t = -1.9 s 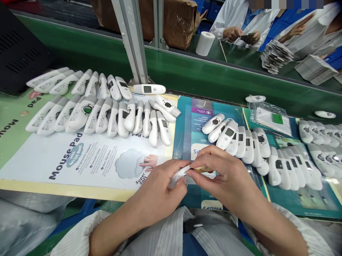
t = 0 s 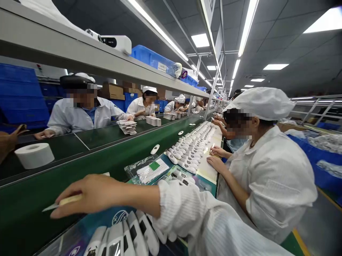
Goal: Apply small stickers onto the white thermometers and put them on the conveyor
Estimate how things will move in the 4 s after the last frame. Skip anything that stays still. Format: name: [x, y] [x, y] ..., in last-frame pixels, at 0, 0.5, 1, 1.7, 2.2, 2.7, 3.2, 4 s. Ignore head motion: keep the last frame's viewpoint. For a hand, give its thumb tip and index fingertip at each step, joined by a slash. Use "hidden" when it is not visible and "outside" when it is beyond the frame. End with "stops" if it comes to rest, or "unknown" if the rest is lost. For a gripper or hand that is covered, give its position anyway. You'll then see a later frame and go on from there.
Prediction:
craft knife with yellowish handle: [65, 202] outside outside hidden hidden hidden hidden hidden
right hand: [54, 223]/[60, 209] outside outside unknown

